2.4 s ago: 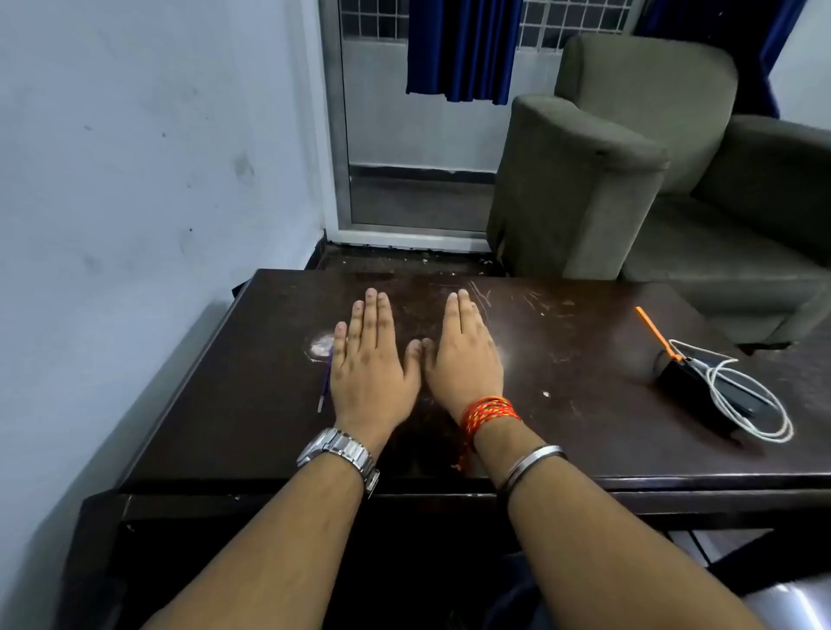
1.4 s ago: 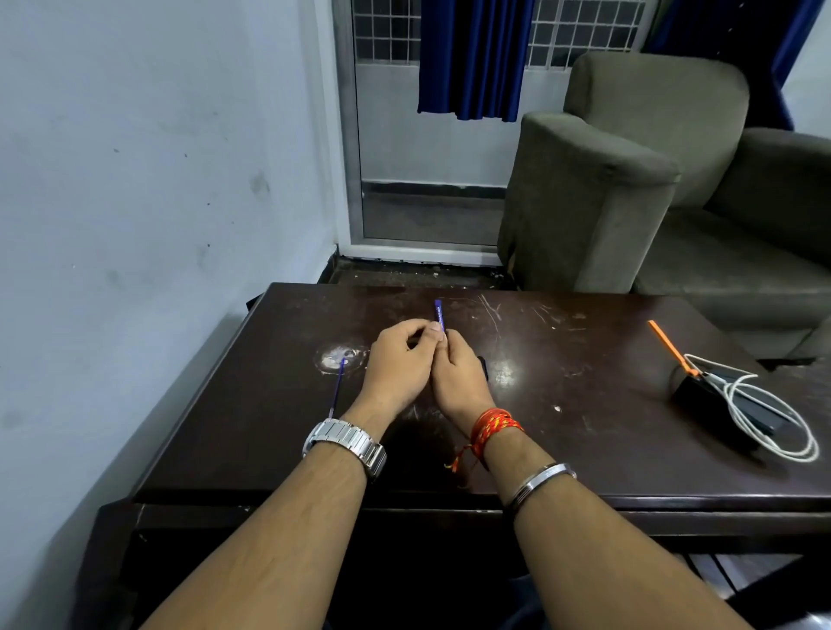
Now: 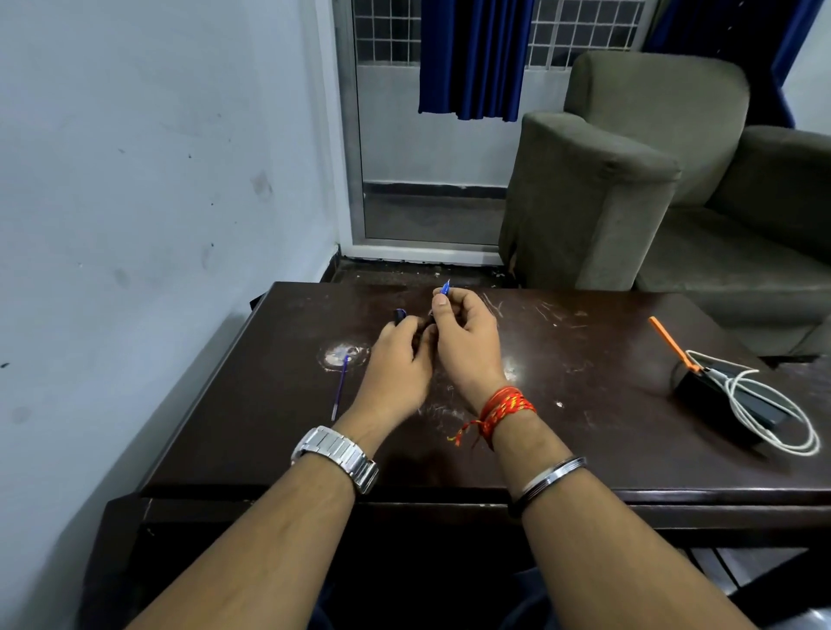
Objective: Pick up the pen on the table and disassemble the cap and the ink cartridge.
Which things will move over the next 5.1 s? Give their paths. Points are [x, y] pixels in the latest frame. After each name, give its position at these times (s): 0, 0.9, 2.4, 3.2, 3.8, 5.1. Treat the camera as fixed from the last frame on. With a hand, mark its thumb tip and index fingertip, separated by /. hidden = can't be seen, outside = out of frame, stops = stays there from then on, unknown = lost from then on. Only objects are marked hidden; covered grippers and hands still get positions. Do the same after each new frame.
black pen barrel: [432, 320] hidden [424, 314] [418, 317] [424, 326] [423, 350]
black pen cap with blue clip: [400, 316] hidden [396, 312] [392, 312] [399, 315] [413, 333]
blue-tipped pen nozzle: [445, 290] [442, 288] [430, 280] [427, 280] [489, 251] hidden
blue ink cartridge: hidden hidden hidden hidden [429, 306] [448, 314]
left hand: [430, 326]/[434, 344] [431, 324]/[447, 333] [421, 316]/[436, 330] [415, 314]/[430, 316] [424, 323]/[433, 346] [440, 345]/[438, 371]
right hand: [437, 294]/[432, 296] [424, 291]/[437, 292] [418, 290]/[443, 280] [405, 300]/[442, 277] [470, 264]/[477, 260] [451, 295]/[449, 309]

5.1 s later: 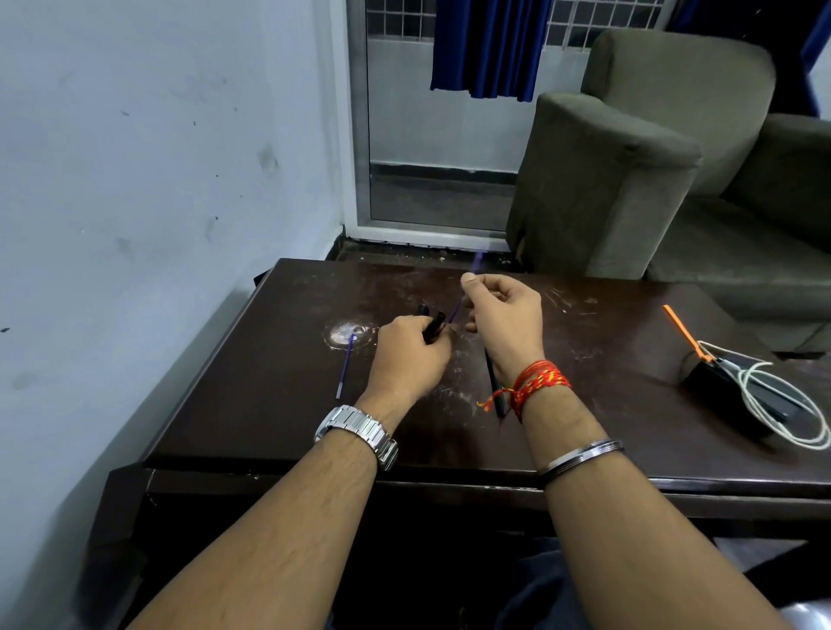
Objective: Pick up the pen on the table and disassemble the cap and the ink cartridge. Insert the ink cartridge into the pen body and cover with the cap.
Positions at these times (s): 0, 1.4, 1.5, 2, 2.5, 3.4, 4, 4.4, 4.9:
black pen barrel: [432, 330] [423, 336] [422, 337] [423, 330] [373, 345] [401, 324] [416, 324] stops
black pen cap with blue clip: [423, 312] [401, 324] [401, 323] [405, 316] [401, 314] [392, 311] [405, 313] [406, 310] [400, 306]
blue ink cartridge: [466, 288] [472, 360] [473, 360] [471, 387] stops
blue ink cartridge: hidden hidden hidden hidden [382, 350] [438, 296] [471, 267] [465, 267] [428, 287]
left hand: [450, 325]/[447, 352] [431, 347]/[430, 356] [432, 346]/[431, 356] [430, 331]/[432, 353] [386, 374]/[360, 364] [420, 327]/[424, 346] [429, 328]/[430, 346] [433, 327]/[428, 348] [430, 320]/[435, 337]
right hand: [464, 274]/[461, 289] [463, 370]/[486, 363] [462, 367]/[484, 363] [474, 313]/[460, 301] [445, 328]/[447, 320] [418, 317]/[413, 328] [460, 267]/[448, 271] [448, 271]/[439, 278] [452, 288]/[430, 287]

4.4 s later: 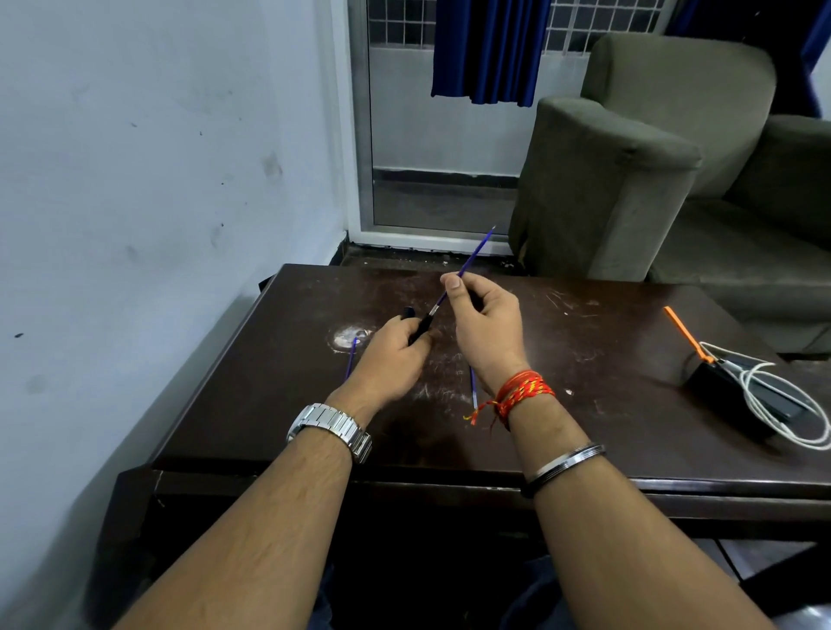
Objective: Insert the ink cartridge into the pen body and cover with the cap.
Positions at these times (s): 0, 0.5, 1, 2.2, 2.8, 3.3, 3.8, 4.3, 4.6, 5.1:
black pen barrel: [419, 330] [414, 327] [418, 342] [411, 336] [422, 325] [413, 330] [424, 333] [419, 356] [418, 356] [425, 355]
black pen cap with blue clip: [408, 313] [402, 309] [411, 321] [400, 312] [404, 311] [403, 307] [405, 307] [394, 303] [392, 303] [402, 306]
blue-tipped pen nozzle: hidden [455, 319] [482, 267] [444, 289] [442, 289] [442, 290] [452, 293] [435, 289] [437, 289] [442, 286]
blue ink cartridge: [464, 270] [429, 291] [439, 305] [429, 312] hidden hidden hidden hidden hidden hidden
left hand: [434, 330]/[429, 351] [431, 323]/[436, 339] [434, 347]/[441, 350] [427, 338]/[434, 343] [420, 328]/[432, 348] [427, 329]/[444, 323] [439, 337]/[443, 326] [444, 341]/[432, 331] [445, 342]/[431, 328] [446, 339]/[443, 329]
right hand: [448, 274]/[439, 282] [452, 292]/[431, 290] [463, 265]/[476, 260] [436, 296]/[427, 299] [435, 296]/[427, 292] [429, 298]/[433, 303] [422, 298]/[443, 296] [419, 297]/[432, 301] [421, 299]/[441, 298] [421, 299]/[440, 298]

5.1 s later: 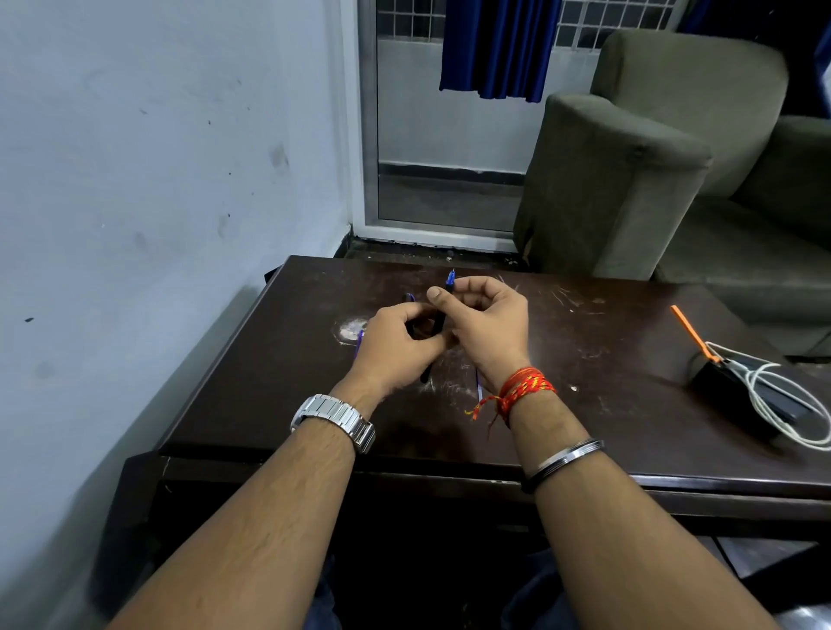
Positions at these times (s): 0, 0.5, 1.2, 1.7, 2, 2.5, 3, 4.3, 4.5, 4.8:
black pen barrel: [432, 348] [433, 350] [427, 352] [426, 356] [427, 350] [433, 343] [441, 377] [431, 363] stops
black pen cap with blue clip: [410, 299] [411, 300] [405, 297] [411, 302] [409, 300] [403, 290] [397, 279] [444, 303] [442, 298] [440, 297]
blue-tipped pen nozzle: [451, 279] [445, 282] [447, 286] [446, 284] [446, 284] [454, 283] [421, 319] hidden hidden hidden
left hand: [454, 332]/[451, 322] [440, 322]/[446, 325] [441, 329]/[443, 320] [442, 329]/[448, 322] [441, 326]/[444, 322] [419, 310]/[442, 297] [414, 298]/[391, 266] [436, 364]/[444, 339] [440, 359]/[438, 323] [441, 359]/[432, 324]
right hand: [430, 292]/[449, 291] [427, 296]/[443, 291] [434, 289]/[429, 295] [437, 289]/[428, 296] [436, 289]/[430, 295] [439, 295]/[443, 290] [409, 341]/[426, 332] [419, 322]/[442, 274] [434, 318]/[441, 272] [420, 313]/[442, 273]

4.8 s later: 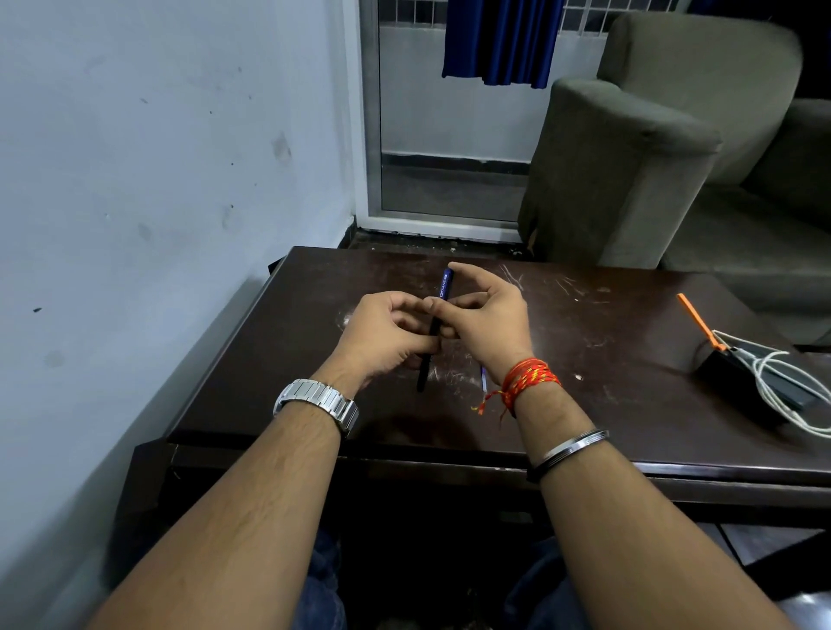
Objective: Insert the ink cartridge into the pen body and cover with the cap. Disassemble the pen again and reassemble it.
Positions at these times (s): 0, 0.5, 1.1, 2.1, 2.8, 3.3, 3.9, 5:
black pen barrel: [430, 348] [428, 349] [425, 353] [417, 360] [384, 351] [386, 358] [386, 365] hidden
black pen cap with blue clip: [444, 286] [442, 289] [443, 294] [432, 304] [386, 328] [388, 329] [390, 331] hidden
black pen barrel: hidden hidden hidden hidden hidden hidden [506, 360] [431, 308]
black pen cap with blue clip: hidden hidden hidden hidden hidden hidden [503, 335] [459, 277]
left hand: [445, 347]/[436, 313] [443, 346]/[438, 309] [432, 347]/[424, 298] [423, 350]/[424, 337] [386, 353]/[374, 346] [402, 352]/[382, 348] [398, 365]/[381, 355] [439, 300]/[455, 302]
right hand: [424, 302]/[446, 262] [425, 315]/[443, 260] [418, 321]/[440, 271] [418, 327]/[445, 275] [469, 341]/[467, 332] [467, 350]/[468, 346] [508, 365]/[517, 356] [443, 277]/[437, 294]

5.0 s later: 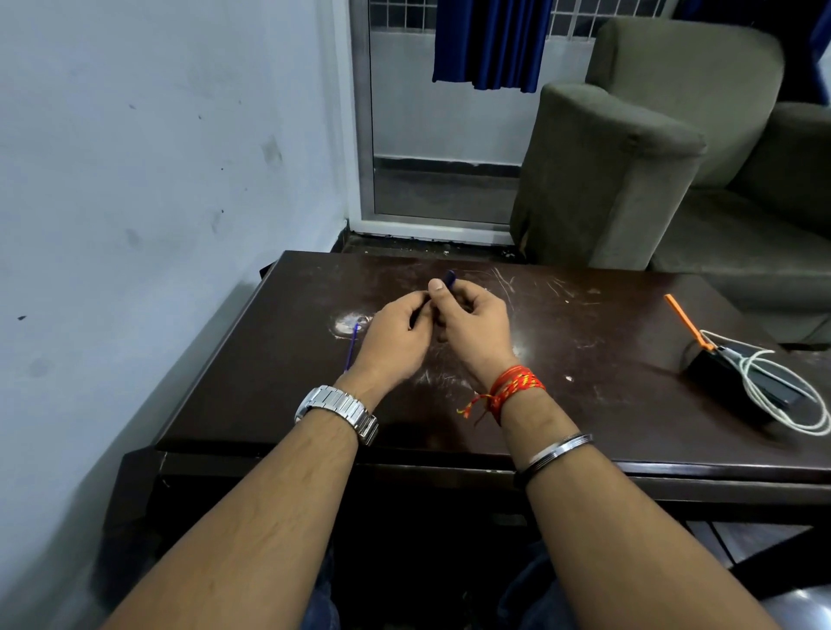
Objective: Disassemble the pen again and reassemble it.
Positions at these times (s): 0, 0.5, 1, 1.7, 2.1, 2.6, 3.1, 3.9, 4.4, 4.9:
black pen barrel: [421, 312] [408, 305] [419, 316] [427, 305] [425, 303] [429, 296] [423, 303] [419, 306] [381, 331] [383, 334]
black pen cap with blue clip: [448, 281] [470, 300] [464, 300] [459, 297] [462, 295] [464, 299] [466, 302] [464, 303] hidden hidden
blue-tipped pen nozzle: hidden [416, 285] [443, 275] [442, 276] [441, 275] [439, 272] [438, 274] [439, 276] [468, 288] hidden
left hand: [429, 303]/[444, 305] [416, 309]/[421, 319] [434, 307]/[436, 330] [426, 304]/[442, 325] [424, 304]/[437, 329] [425, 304]/[434, 329] [420, 303]/[437, 319] [419, 304]/[436, 320] [384, 307]/[402, 320] [392, 315]/[404, 326]
right hand: [432, 280]/[426, 297] [483, 288]/[474, 272] [436, 276]/[431, 293] [424, 275]/[438, 278] [427, 283]/[438, 281] [439, 281]/[444, 266] [418, 290]/[442, 278] [419, 290]/[448, 279] [452, 302]/[467, 302] [417, 378]/[449, 371]

